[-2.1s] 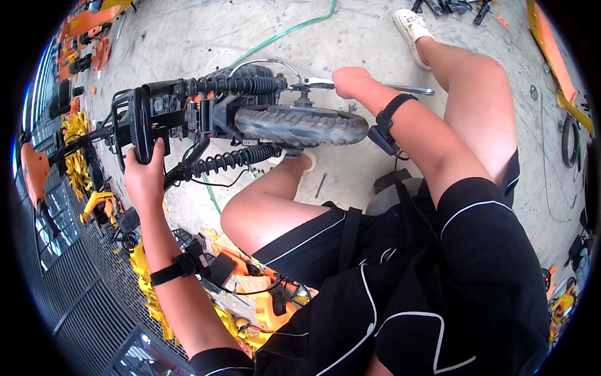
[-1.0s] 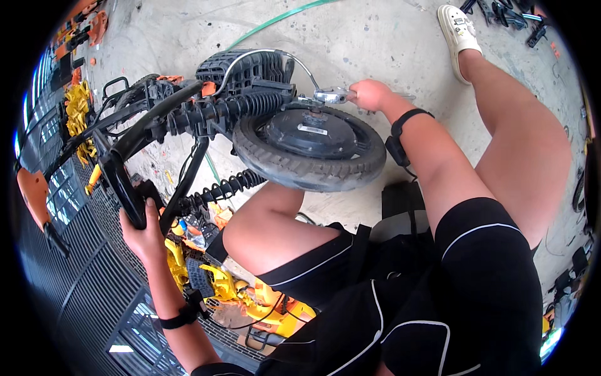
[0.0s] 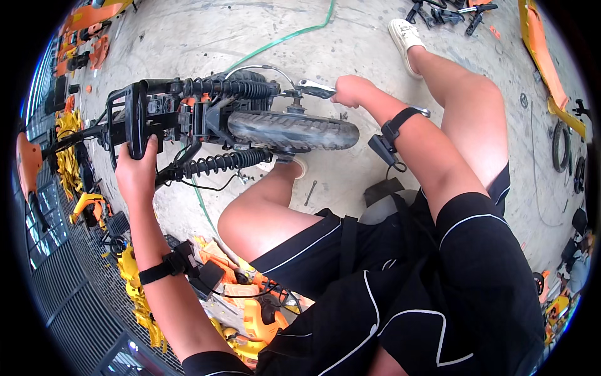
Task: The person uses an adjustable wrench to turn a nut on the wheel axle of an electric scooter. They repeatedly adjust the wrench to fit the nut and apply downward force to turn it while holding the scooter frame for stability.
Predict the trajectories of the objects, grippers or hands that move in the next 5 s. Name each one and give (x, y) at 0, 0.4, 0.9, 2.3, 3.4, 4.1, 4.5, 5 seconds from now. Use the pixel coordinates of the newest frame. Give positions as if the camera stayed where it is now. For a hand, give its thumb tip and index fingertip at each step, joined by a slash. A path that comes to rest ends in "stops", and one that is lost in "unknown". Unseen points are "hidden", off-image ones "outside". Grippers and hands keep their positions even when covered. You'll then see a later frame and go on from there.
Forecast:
silver adjustable wrench: (352, 97) (353, 91) (352, 89) (365, 92) (350, 89) (331, 105) (332, 100) (332, 100)
black electric scooter frame with wheels: (195, 117) (196, 115) (192, 116) (205, 109) (201, 108) (205, 108) (198, 108) (198, 108)
left hand: (154, 136)/(140, 146) (154, 135)/(138, 145) (155, 135)/(141, 146) (154, 138)/(130, 150) (152, 140)/(135, 151) (150, 149)/(135, 158) (153, 141)/(133, 151) (152, 144)/(134, 155)
right hand: (340, 100)/(349, 103) (342, 93)/(340, 91) (344, 91)/(341, 91) (361, 94)/(359, 94) (339, 93)/(339, 93) (329, 109)/(334, 110) (337, 105)/(337, 104) (341, 101)/(337, 102)

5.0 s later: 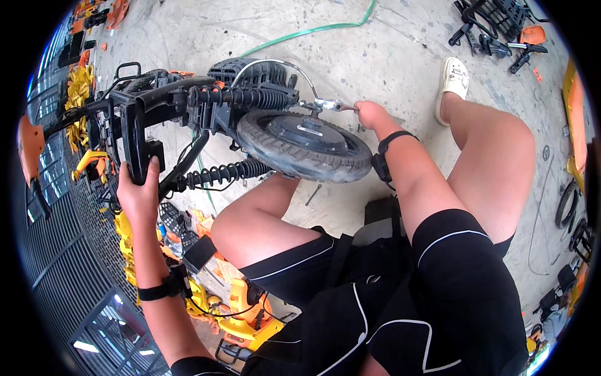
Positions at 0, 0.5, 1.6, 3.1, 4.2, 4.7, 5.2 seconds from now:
silver adjustable wrench: (352, 108) (382, 113) (375, 109) (380, 102) (375, 108) stops
black electric scooter frame with wheels: (205, 115) (206, 113) (194, 127) (203, 121) (201, 126) (204, 124) (204, 122)
right hand: (362, 111)/(357, 110) (384, 119)/(384, 118) (370, 111)/(368, 108) (370, 106)/(378, 105) (363, 111)/(361, 109) stops

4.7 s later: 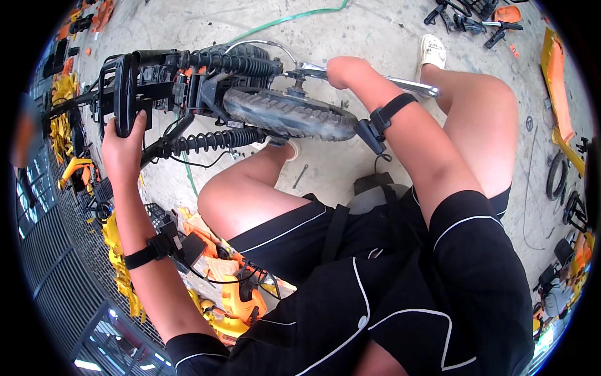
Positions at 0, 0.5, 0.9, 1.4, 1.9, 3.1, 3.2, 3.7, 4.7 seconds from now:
silver adjustable wrench: (359, 78) (358, 80) (353, 84) (335, 83) (347, 83) (356, 82) (355, 80) (340, 82) (359, 88)
left hand: (140, 112)/(124, 121) (145, 113)/(120, 123) (141, 112)/(127, 122) (141, 121)/(116, 130) (140, 122)/(114, 132) (145, 110)/(122, 118) (145, 110)/(122, 117) (140, 120)/(119, 130) (141, 117)/(117, 125)
right hand: (342, 79)/(338, 78) (347, 81)/(342, 80) (345, 85)/(341, 84) (331, 86)/(341, 84) (347, 88)/(352, 87) (348, 82)/(347, 80) (347, 81)/(346, 79) (350, 86)/(346, 82) (365, 92)/(364, 92)

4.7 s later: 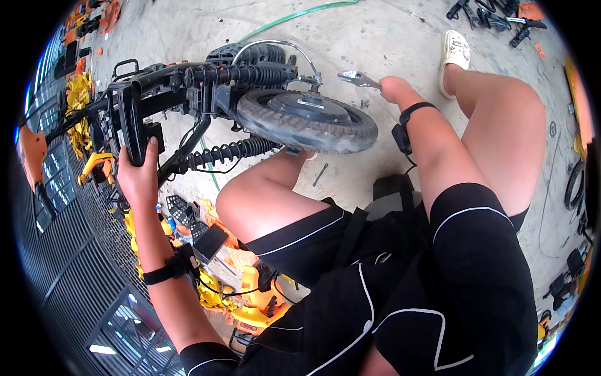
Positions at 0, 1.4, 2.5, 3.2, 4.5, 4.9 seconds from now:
silver adjustable wrench: (378, 86) (377, 79) (398, 94) (379, 84) (366, 87) (393, 95)
black electric scooter frame with wheels: (205, 98) (201, 104) (200, 103) (201, 110) (213, 94) (203, 106)
left hand: (152, 138)/(131, 145) (153, 134)/(140, 141) (154, 133)/(142, 141) (154, 130)/(141, 136) (149, 139)/(136, 142) (152, 134)/(136, 139)
right hand: (385, 92)/(384, 91) (370, 82)/(366, 82) (399, 97)/(400, 101) (373, 88)/(372, 85) (372, 93)/(371, 93) (392, 99)/(394, 104)

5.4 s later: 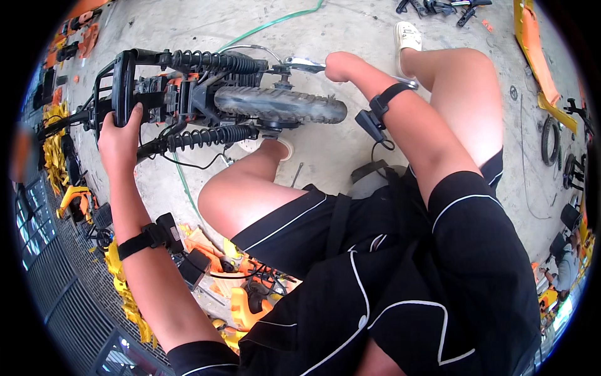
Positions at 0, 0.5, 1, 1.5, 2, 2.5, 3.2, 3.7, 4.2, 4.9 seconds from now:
silver adjustable wrench: (340, 70) (338, 69) (339, 67) (326, 78) (323, 78) (358, 80) (339, 71) (337, 73) (334, 77) (331, 78)
black electric scooter frame with wheels: (184, 96) (184, 96) (184, 93) (192, 84) (188, 84) (184, 92) (181, 102) (182, 100) (183, 90) (189, 87)
left hand: (138, 106)/(121, 117) (139, 105)/(123, 116) (138, 106)/(121, 120) (134, 117)/(117, 129) (136, 116)/(116, 129) (141, 105)/(126, 120) (142, 103)/(127, 118) (141, 103)/(125, 117) (140, 108)/(125, 123) (136, 118)/(110, 132)
right hand: (336, 72)/(336, 74) (342, 71)/(339, 75) (338, 70)/(333, 69) (335, 83)/(329, 80) (328, 82)/(329, 82) (363, 89)/(364, 90) (342, 75)/(343, 78) (342, 74)/(337, 74) (340, 83)/(336, 81) (330, 83)/(331, 81)

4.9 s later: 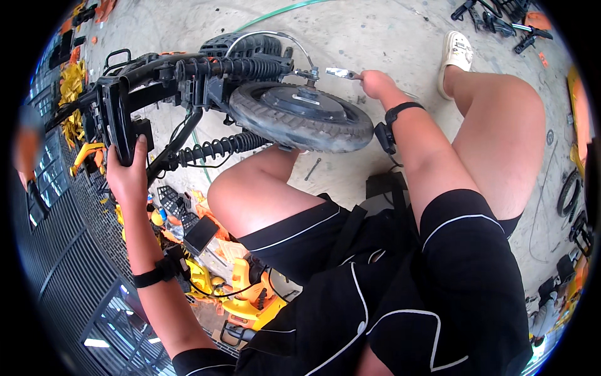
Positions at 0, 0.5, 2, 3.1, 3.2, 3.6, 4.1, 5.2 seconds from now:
silver adjustable wrench: (364, 78) (369, 79) (357, 78) (363, 97) (362, 98) (365, 79) (369, 63) (366, 85)
black electric scooter frame with wheels: (199, 92) (197, 96) (196, 95) (212, 91) (211, 92) (203, 88) (194, 103) (200, 97)
left hand: (142, 137)/(117, 145) (141, 131)/(127, 138) (141, 131)/(127, 141) (130, 160)/(122, 162) (130, 162)/(123, 163) (141, 141)/(124, 146) (143, 129)/(132, 137) (141, 128)/(124, 133)
right hand: (362, 84)/(363, 81) (370, 86)/(369, 88) (359, 87)/(356, 78) (373, 106)/(375, 98) (373, 105)/(375, 99) (372, 89)/(375, 87) (355, 64)/(359, 69) (366, 88)/(361, 85)

